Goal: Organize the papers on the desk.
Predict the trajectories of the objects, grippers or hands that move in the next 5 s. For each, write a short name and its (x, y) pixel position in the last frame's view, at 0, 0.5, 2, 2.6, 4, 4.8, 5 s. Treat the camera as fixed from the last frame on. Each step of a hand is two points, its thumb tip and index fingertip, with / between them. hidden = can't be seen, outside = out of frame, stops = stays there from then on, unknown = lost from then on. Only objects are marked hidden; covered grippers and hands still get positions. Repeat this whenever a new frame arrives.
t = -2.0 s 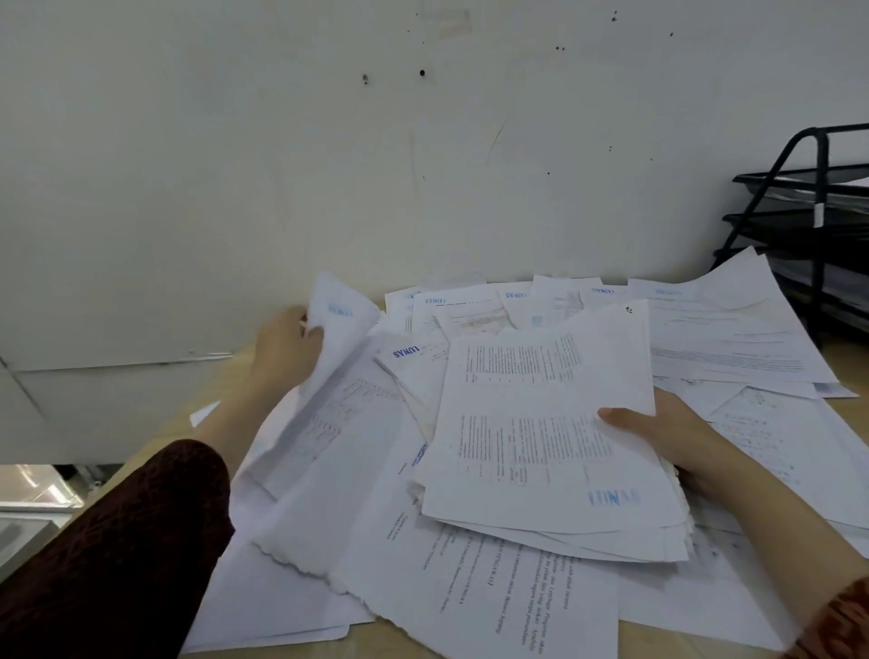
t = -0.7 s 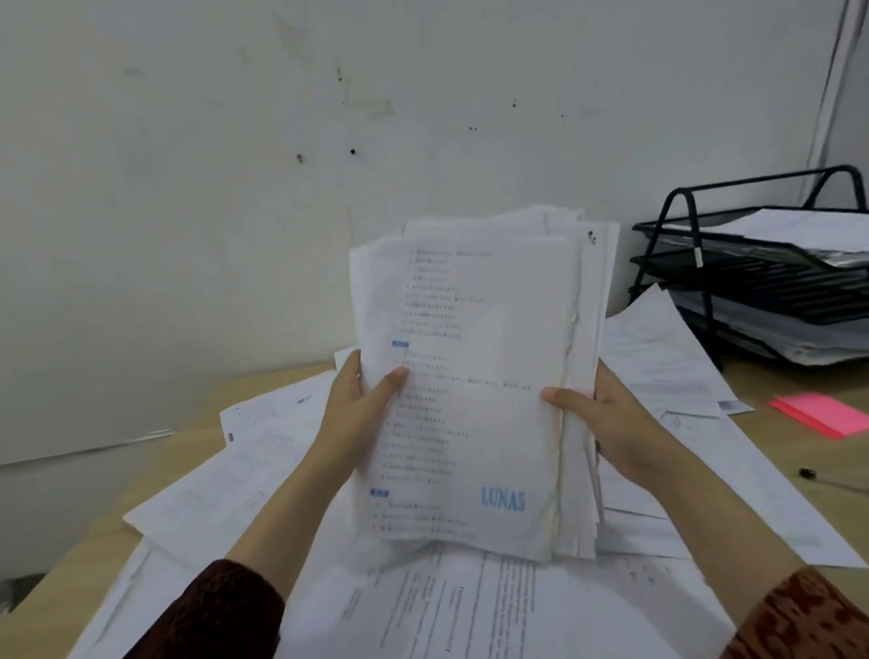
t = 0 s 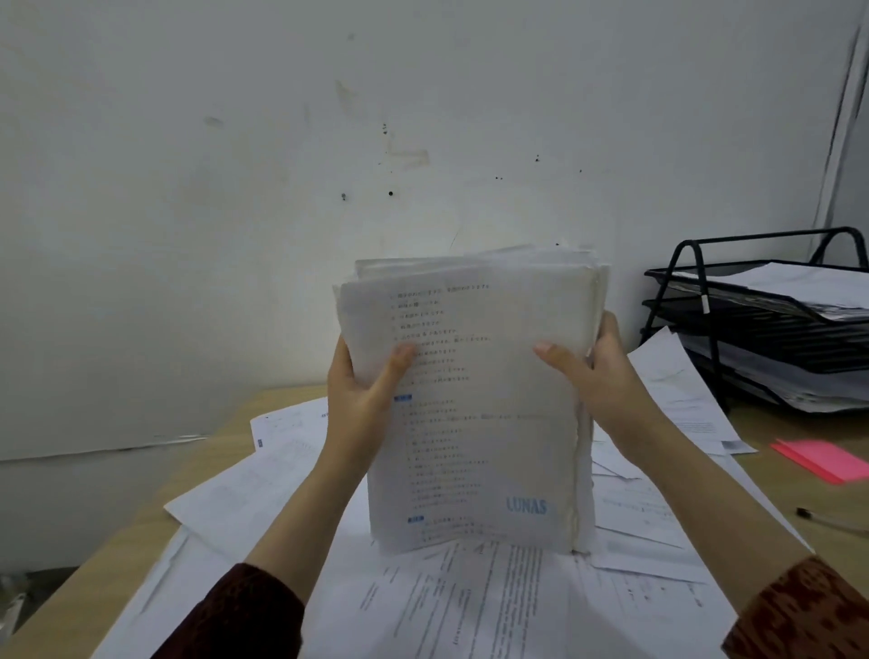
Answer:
stack of collected papers: (475, 401) (487, 401) (544, 464) (527, 471) (540, 476) (533, 483) (533, 478)
LUNAS-stamped sheet with printed list: (468, 410) (481, 409) (538, 468) (520, 475) hidden hidden hidden
torn-edged sheet with pale LUNAS stamp: hidden hidden (346, 483) (293, 463) (551, 470) (521, 497) (546, 490)
sheet with dark blue LUNAS stamp: hidden hidden hidden hidden (479, 498) (400, 437) (448, 500)
left hand: (418, 343)/(390, 321) (427, 398)/(411, 385) (292, 466)/(279, 483) (281, 426)/(274, 459) (370, 469)/(337, 461) (385, 344)/(391, 352) (496, 405)/(504, 423)
right hand: (539, 336)/(560, 309) (552, 408)/(545, 397) (588, 451)/(587, 445) (566, 456)/(567, 447) (559, 461)/(559, 444) (570, 438)/(558, 442) (570, 433)/(558, 437)

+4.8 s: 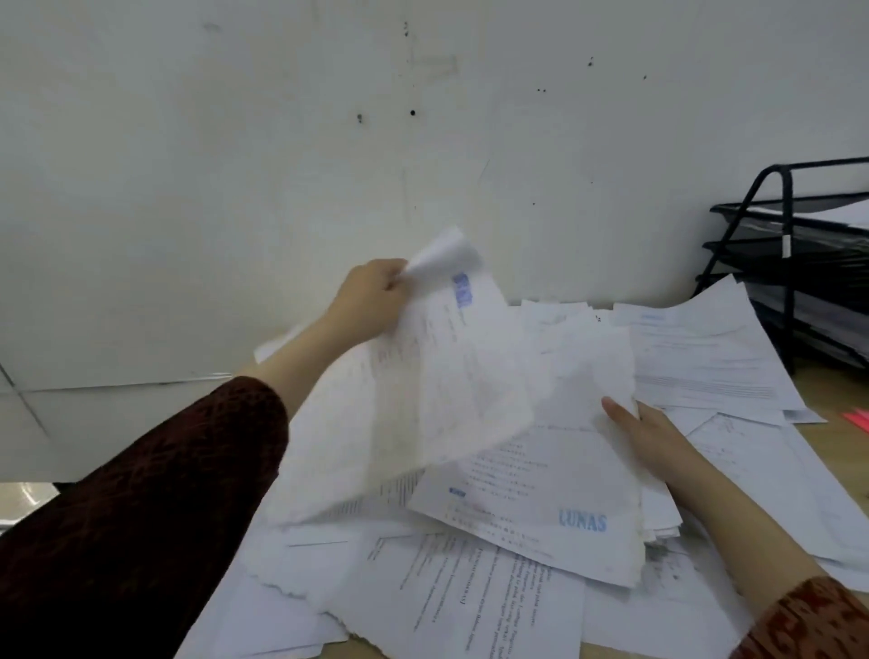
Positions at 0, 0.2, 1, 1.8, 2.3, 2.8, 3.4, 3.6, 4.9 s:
stack of collected papers: (557, 442) (557, 436) (549, 453) (533, 450) (550, 445) (557, 447) (547, 444) (557, 423) (568, 426)
torn-edged sheet with pale LUNAS stamp: (543, 455) (571, 450) (592, 388) (597, 393) (596, 385) hidden hidden hidden hidden
sheet with dark blue LUNAS stamp: (414, 387) (462, 456) (506, 472) (488, 463) (353, 420) (427, 504) (522, 458) (545, 433) (562, 439)
blank white sheet: hidden hidden (525, 601) (509, 601) (519, 485) (562, 483) (639, 493) (652, 487) (645, 482)
sheet with dense text blocks: (373, 503) (373, 503) (373, 503) (373, 503) (373, 503) (373, 503) (373, 503) (373, 503) (458, 425)
left hand: (398, 287)/(405, 296) (520, 358)/(529, 378) (413, 425)/(404, 426) (415, 411)/(402, 423) (282, 388)/(278, 403) (397, 421)/(390, 438) (469, 368)/(456, 352) (432, 390)/(407, 379) (413, 392)/(409, 378)
right hand: (603, 397)/(589, 400) (604, 391)/(589, 394) (580, 414)/(586, 401) (579, 434)/(585, 401) (580, 434)/(586, 404) (585, 430)/(586, 406) (582, 422)/(581, 404) (604, 411)/(605, 391) (611, 417)/(608, 402)

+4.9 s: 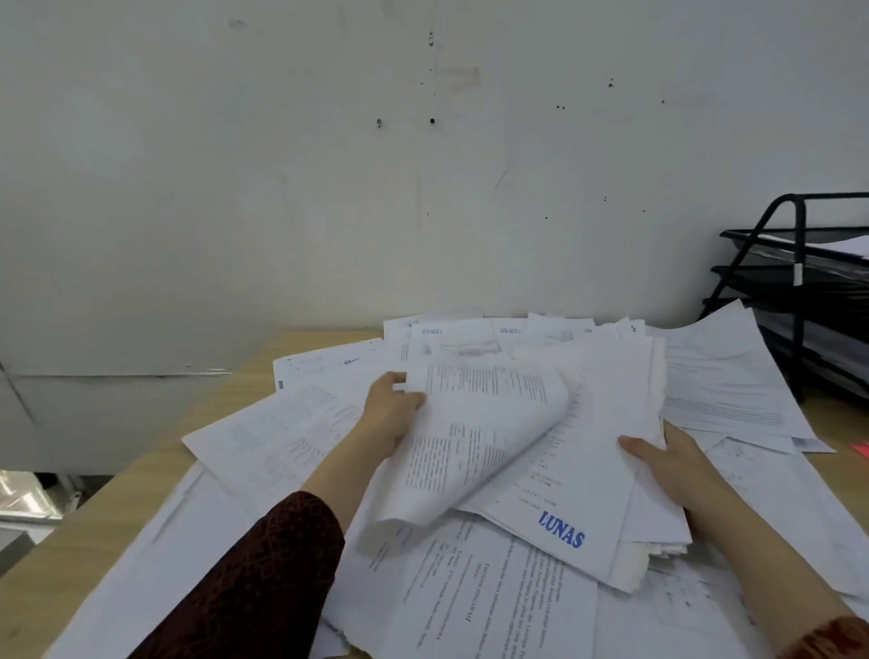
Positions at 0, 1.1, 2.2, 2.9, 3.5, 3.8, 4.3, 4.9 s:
stack of collected papers: (577, 442) (562, 461) (560, 465) (557, 448) (568, 446) (577, 443) (582, 442) (571, 450)
sheet with dense text blocks: (468, 435) (544, 474) (546, 474) (580, 568) (562, 562) (574, 552) (581, 547) (572, 557)
sheet with printed tables: (274, 438) (268, 438) (294, 370) (525, 440) (563, 446) (570, 443) (576, 436) (565, 444)
stained worksheet with dark header: (468, 349) (468, 349) (468, 349) (468, 349) (468, 349) (468, 349) (467, 372) (398, 330)
left hand: (421, 398)/(417, 385) (361, 425)/(363, 407) (255, 261)/(256, 271) (424, 379)/(429, 384) (442, 414)/(427, 417) (433, 431)/(417, 415) (468, 404)/(451, 414) (337, 374)/(335, 350)
right hand: (623, 435)/(619, 419) (616, 442)/(614, 423) (614, 446)/(612, 426) (629, 417)/(618, 411) (620, 431)/(625, 415) (634, 430)/(638, 412) (642, 428)/(650, 409) (631, 436)/(634, 419)

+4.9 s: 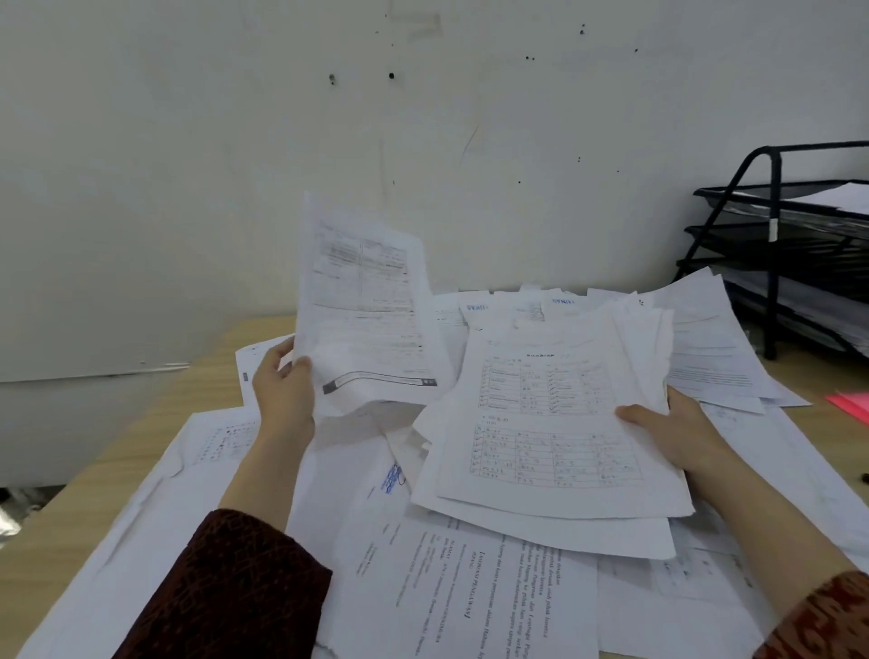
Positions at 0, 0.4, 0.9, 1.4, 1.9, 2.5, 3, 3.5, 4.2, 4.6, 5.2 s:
stack of collected papers: (557, 424) (555, 423) (563, 427) (565, 431) (556, 435) (549, 373) (486, 306) (486, 313) (519, 318) (515, 324) (526, 332)
sheet with dense text blocks: (563, 533) (565, 534) (595, 536) (572, 537) hidden hidden hidden hidden hidden hidden hidden
sheet with printed tables: (554, 421) (551, 423) (612, 471) (614, 462) hidden hidden hidden hidden hidden hidden hidden
stained worksheet with dark header: (367, 310) (354, 288) (475, 446) (476, 395) (556, 472) (537, 393) (487, 313) (491, 318) (529, 334) (524, 336) (537, 349)
left hand: (304, 361)/(300, 336) (286, 341)/(282, 319) (387, 377)/(401, 381) (436, 276)/(446, 296) (586, 358)/(601, 364) (441, 351)/(396, 329) (420, 315)/(399, 285) (436, 341)/(413, 317) (437, 194)/(395, 168) (436, 273)/(419, 258) (443, 286)/(446, 273)
right hand: (617, 405)/(619, 388) (616, 406)/(621, 389) (612, 401)/(616, 388) (615, 405)/(614, 387) (591, 396)/(591, 376) (608, 368)/(614, 331) (573, 302)/(578, 275) (593, 284)/(599, 249) (643, 127)/(655, 115) (614, 250)/(625, 202) (469, 220)/(447, 73)

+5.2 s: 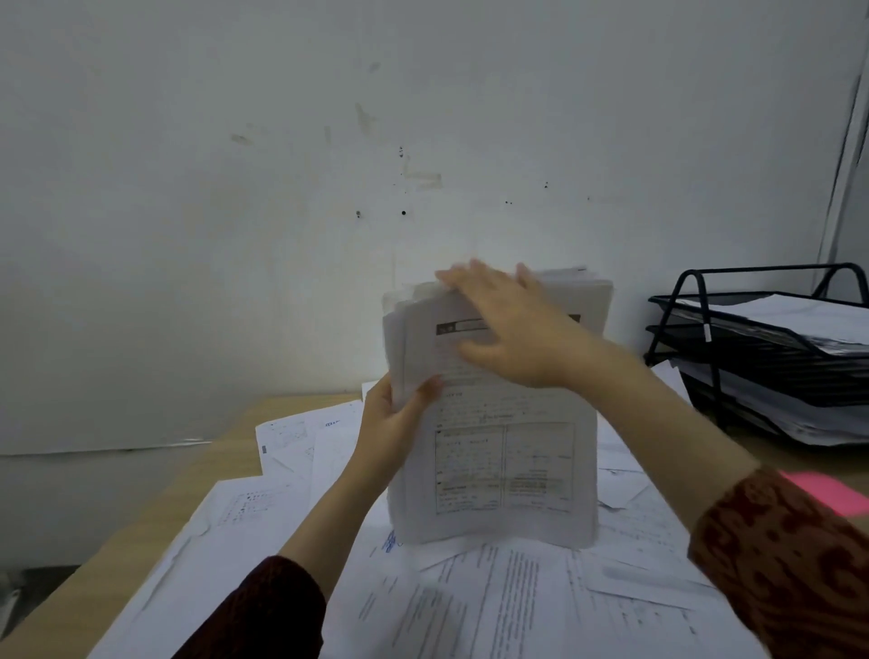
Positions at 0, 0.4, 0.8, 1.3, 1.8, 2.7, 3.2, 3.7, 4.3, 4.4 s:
stack of collected papers: (496, 410) (497, 415) (489, 413) (472, 404) (529, 453) (499, 475) (504, 475) (509, 488) (502, 497) (502, 495)
stained worksheet with dark header: (500, 421) (501, 422) (489, 417) (470, 410) (523, 454) (494, 475) (501, 476) hidden hidden hidden
torn sheet with partial LUNAS stamp: (337, 465) (337, 465) (337, 465) (337, 465) (337, 465) (251, 395) (397, 434) (487, 496) (495, 505) (496, 507)
mostly blank LUNAS-stamped sheet: (299, 438) (299, 438) (299, 438) (299, 438) (299, 438) (299, 438) (299, 438) (299, 438) (299, 438) (318, 438)
left hand: (437, 376)/(440, 366) (437, 371)/(439, 367) (426, 360)/(422, 352) (420, 417)/(401, 404) (337, 484)/(298, 483) (208, 416)/(221, 414) (370, 457)/(372, 448) (435, 441)/(427, 423) (290, 456)/(267, 458) (282, 448)/(278, 444)
right hand: (454, 333)/(440, 248) (437, 334)/(426, 244) (526, 409)/(542, 374) (529, 446)/(534, 415) (571, 462)/(568, 441) (546, 478)/(541, 461) (548, 473)/(542, 459) (534, 473)/(533, 465) (539, 488)/(538, 471) (539, 489)/(538, 470)

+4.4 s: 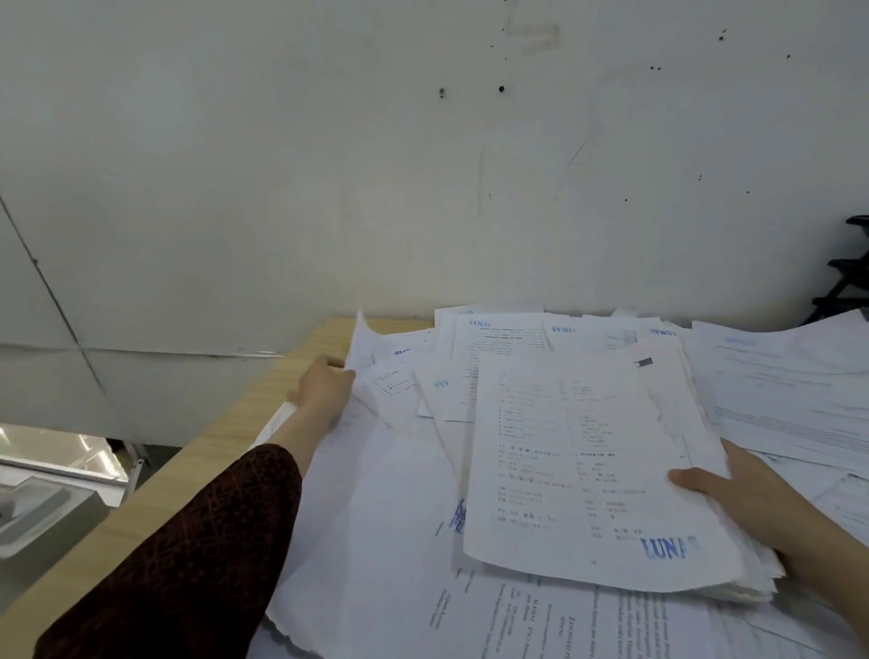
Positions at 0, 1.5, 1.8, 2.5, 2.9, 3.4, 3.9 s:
stack of collected papers: (611, 465) (611, 464) (601, 477) (608, 478) (603, 477) (628, 469) (629, 477)
mostly blank LUNAS-stamped sheet: (387, 370) (600, 498) (598, 501) (608, 507) (601, 509) (668, 539) (718, 581)
sheet with APPROVED stamp: (326, 469) (326, 469) (326, 469) (285, 511) (293, 387) (486, 424) (567, 497)
left hand: (348, 374)/(344, 369) (472, 404)/(471, 407) (436, 383)/(423, 380) (312, 385)/(310, 394) (332, 214)/(335, 222) (556, 241)/(554, 248) (606, 333)/(604, 308)
right hand: (668, 467)/(667, 442) (691, 458)/(673, 455) (664, 470)/(665, 444) (667, 469)/(664, 442) (667, 470)/(663, 443) (666, 470)/(663, 442) (656, 460)/(658, 424)

